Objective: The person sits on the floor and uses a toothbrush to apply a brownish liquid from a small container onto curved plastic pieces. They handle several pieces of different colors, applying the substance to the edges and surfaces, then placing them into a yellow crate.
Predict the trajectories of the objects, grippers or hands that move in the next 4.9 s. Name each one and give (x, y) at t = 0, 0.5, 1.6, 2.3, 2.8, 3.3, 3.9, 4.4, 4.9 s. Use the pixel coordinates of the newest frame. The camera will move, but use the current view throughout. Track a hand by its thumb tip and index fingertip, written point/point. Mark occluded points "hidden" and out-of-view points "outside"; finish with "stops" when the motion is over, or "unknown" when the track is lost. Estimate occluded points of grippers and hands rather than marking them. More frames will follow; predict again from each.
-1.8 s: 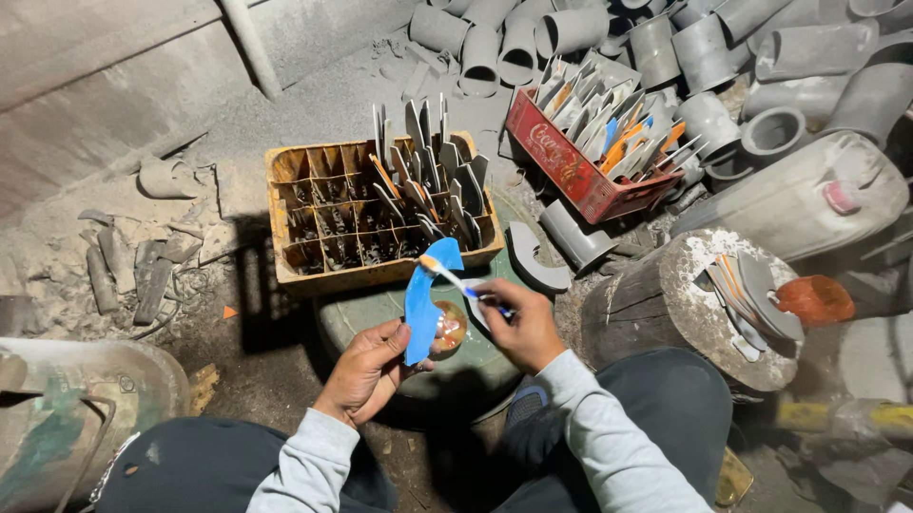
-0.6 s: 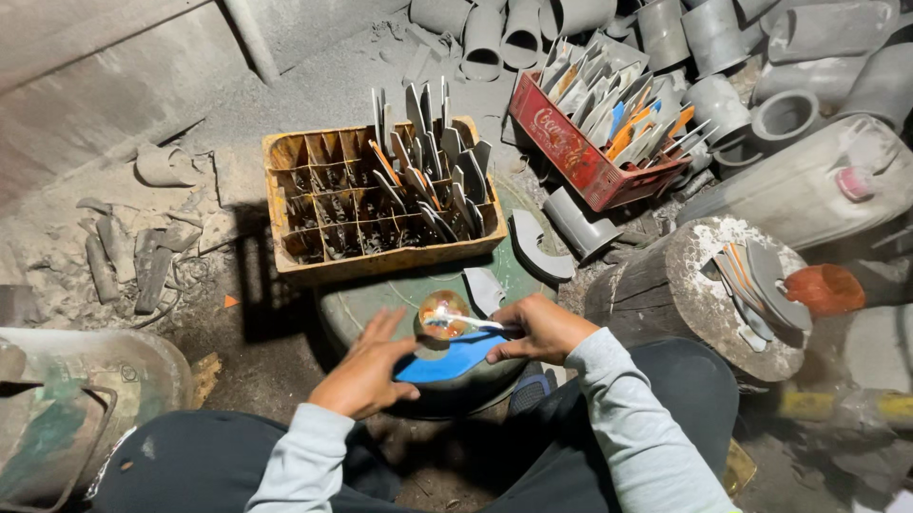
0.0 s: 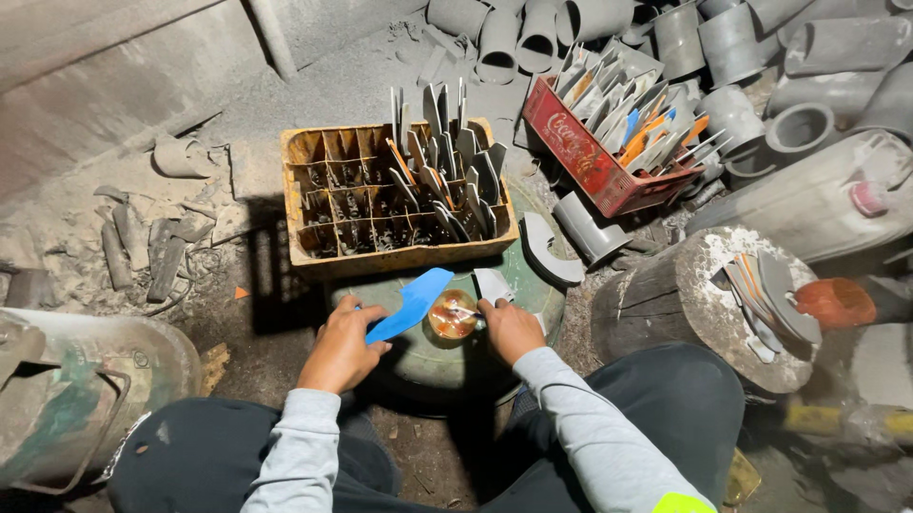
blue and white toothbrush: (476, 315) (501, 335) (489, 301) (482, 291) (473, 297) (496, 287) (480, 292) (465, 304) (472, 299)
blue curved plastic piece: (412, 306) (410, 303) (423, 308) (429, 310) stops
left hand: (386, 348)/(386, 316) (390, 344)/(388, 311) (401, 349)/(401, 322) (407, 351)/(402, 326) stops
right hand: (494, 324)/(483, 311) (519, 342)/(515, 332) (512, 310)/(507, 295) (500, 311)/(492, 295) (494, 312)/(488, 295) (513, 299)/(511, 286) (496, 316)/(492, 298) (492, 329)/(479, 313) (499, 316)/(492, 298)

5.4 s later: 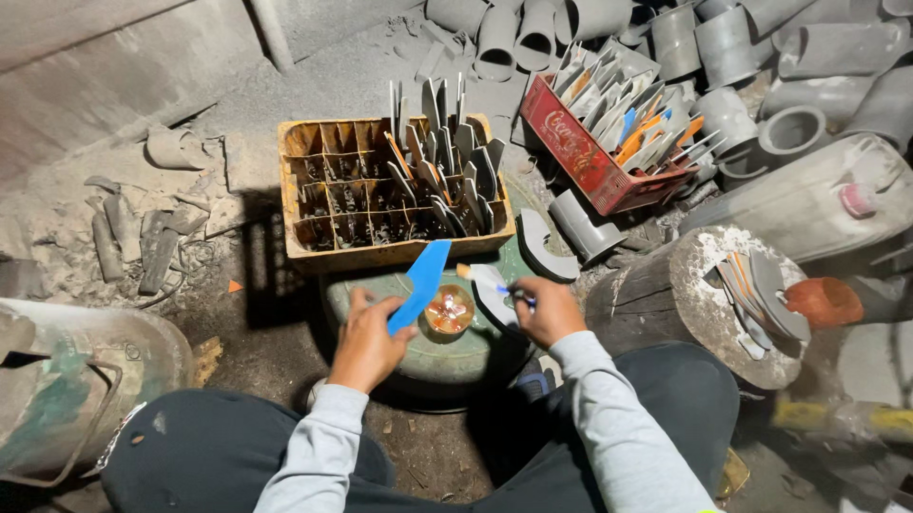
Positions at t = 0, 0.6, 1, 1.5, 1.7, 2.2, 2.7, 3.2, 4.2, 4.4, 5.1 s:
blue and white toothbrush: (502, 288) (480, 315) (483, 320) (482, 320) (504, 299) (478, 305) (532, 265) (522, 305) (484, 306) (483, 311) (547, 262)
blue curved plastic piece: (422, 289) (418, 288) (424, 282) (434, 279) (419, 290) (444, 305) (453, 307) (442, 298) (442, 304) (438, 302) (454, 305)
left hand: (412, 332)/(405, 302) (403, 328)/(390, 299) (429, 324)/(413, 305) (434, 324)/(428, 309) (420, 315)/(432, 314) (428, 323)/(459, 327) (429, 330)/(461, 338) (419, 318)/(454, 325) (418, 317)/(455, 326) (418, 315)/(453, 323) (431, 330)/(463, 346)
right hand: (514, 300)/(508, 287) (491, 325)/(489, 311) (495, 330)/(491, 322) (489, 328)/(493, 317) (514, 318)/(509, 305) (509, 313)/(496, 292) (544, 284)/(537, 265) (541, 311)/(527, 295) (512, 321)/(497, 302) (522, 319)/(502, 296) (556, 284)/(547, 266)

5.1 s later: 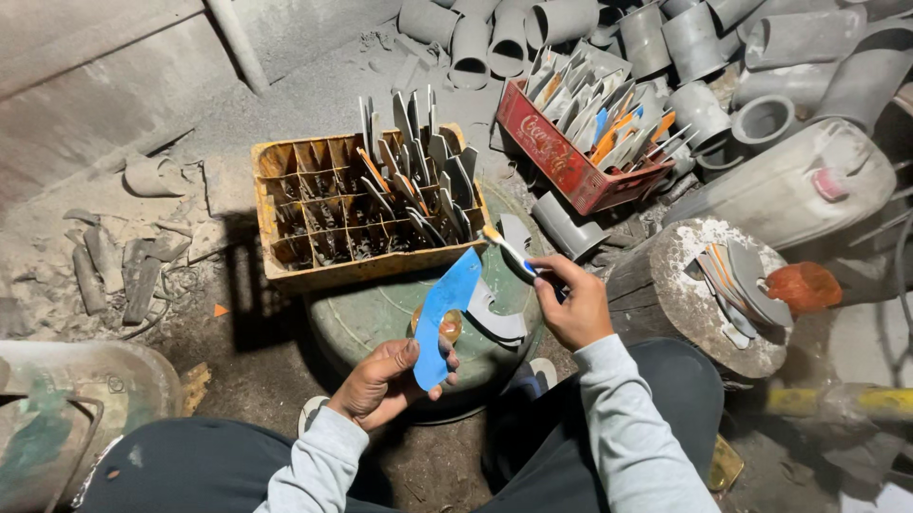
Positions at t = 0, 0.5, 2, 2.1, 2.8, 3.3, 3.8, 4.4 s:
blue and white toothbrush: (525, 265) (485, 296) (495, 346) (490, 358) (461, 320) (471, 314) (500, 346) (460, 323)
blue curved plastic piece: (434, 313) (429, 310) (466, 376) (472, 394) (387, 314) (396, 316) (403, 314) (414, 315)
left hand: (411, 340)/(445, 354) (405, 332)/(440, 338) (420, 407)/(439, 314) (419, 415)/(457, 346) (365, 360)/(368, 319) (372, 360)/(377, 321) (375, 359)/(381, 321) (377, 355)/(390, 322)
right hand: (536, 286)/(526, 269) (511, 315)/(495, 293) (511, 395)/(504, 362) (510, 409)/(493, 378) (486, 333)/(478, 316) (485, 323)/(488, 318) (507, 366)/(503, 358) (487, 342)/(484, 324)

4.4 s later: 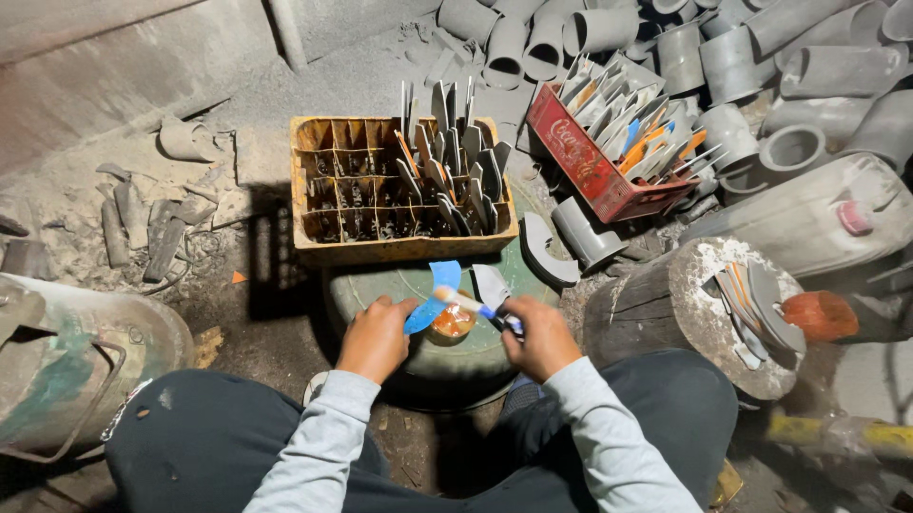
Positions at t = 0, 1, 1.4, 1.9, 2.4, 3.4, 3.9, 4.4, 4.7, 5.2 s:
blue and white toothbrush: (482, 311) (512, 292) (515, 295) (511, 300) (504, 302) (539, 266) (512, 274) (526, 256) (532, 249) (528, 244)
blue curved plastic piece: (438, 299) (444, 302) (450, 308) (457, 319) (457, 318) (456, 300) (431, 292) (384, 208) (409, 170) (412, 193)
left hand: (399, 335)/(414, 304) (413, 343)/(426, 308) (409, 345)/(429, 311) (405, 344)/(433, 315) (406, 341)/(433, 314) (427, 346)/(435, 306) (407, 336)/(411, 295) (335, 190)/(353, 180) (400, 141)/(397, 135) (412, 148)/(410, 147)
right hand: (508, 331)/(507, 313) (533, 312)/(530, 299) (538, 310)/(533, 299) (536, 315)/(529, 304) (540, 306)/(537, 295) (556, 283)/(551, 274) (527, 291)/(522, 279) (546, 274)/(542, 264) (554, 268)/(548, 257) (551, 263)/(544, 252)

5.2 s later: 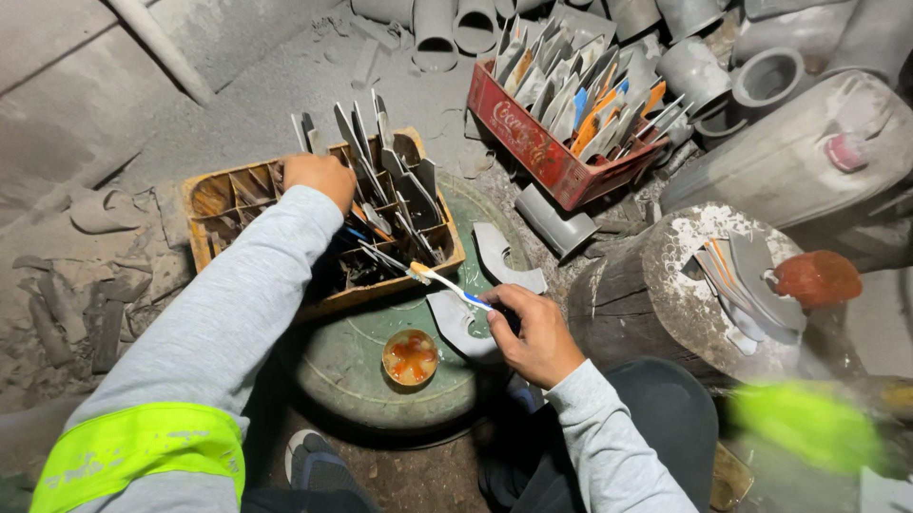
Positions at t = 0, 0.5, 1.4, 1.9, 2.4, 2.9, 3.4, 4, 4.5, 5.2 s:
blue and white toothbrush: (465, 295) (460, 294) (491, 277) (491, 275) (520, 265) (501, 291) (472, 304) (437, 349) (454, 353) (449, 368)
light gray curved plastic piece: (455, 331) (455, 331) (455, 331) (455, 331) (497, 335) (448, 360) (402, 426) (327, 380) (337, 370) (362, 370)
left hand: (337, 189)/(337, 185) (340, 192)/(332, 167) (461, 330)/(469, 325) (451, 331)/(468, 311) (465, 321)/(467, 307) (433, 403)/(408, 369) (357, 413)/(400, 408) (301, 399)/(323, 375) (308, 391)/(332, 361) (320, 384)/(348, 362)
right hand: (493, 315)/(485, 301) (488, 313)/(480, 299) (513, 300)/(508, 284) (517, 299)/(510, 283) (536, 289)/(529, 273) (478, 310)/(480, 323) (444, 334)/(451, 344) (457, 357)/(449, 340) (472, 351)/(475, 350) (471, 382)/(462, 373)

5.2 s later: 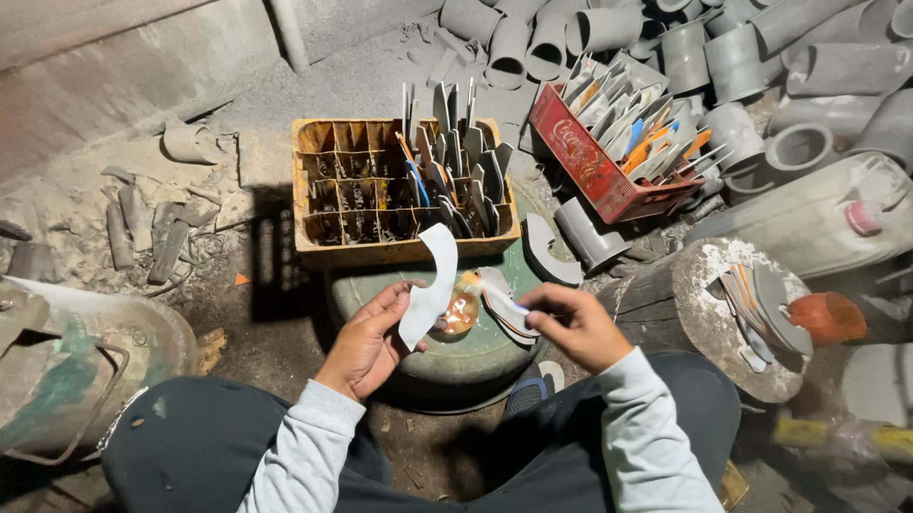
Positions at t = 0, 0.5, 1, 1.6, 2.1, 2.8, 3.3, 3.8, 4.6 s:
blue and white toothbrush: (511, 305) (508, 309) (530, 290) (537, 273) (536, 274) (511, 296) (554, 263) (531, 274) (544, 262)
light gray curved plastic piece: (438, 291) (451, 293) (466, 307) (470, 324) (468, 312) (459, 305) (471, 315) (461, 306) (479, 323)
left hand: (401, 296)/(423, 285) (410, 297)/(436, 290) (419, 310)/(450, 304) (423, 323)/(450, 320) (425, 322)/(449, 310) (416, 311)/(443, 301) (417, 318)/(449, 311) (413, 311)/(441, 304) (426, 326)/(452, 321)
right hand: (530, 319)/(521, 312) (535, 317)/(523, 305) (552, 301)/(545, 291) (563, 289)/(554, 275) (558, 288)/(552, 276) (540, 306)/(533, 295) (570, 278)/(567, 267) (553, 293)/(546, 283) (567, 282)/(561, 268)

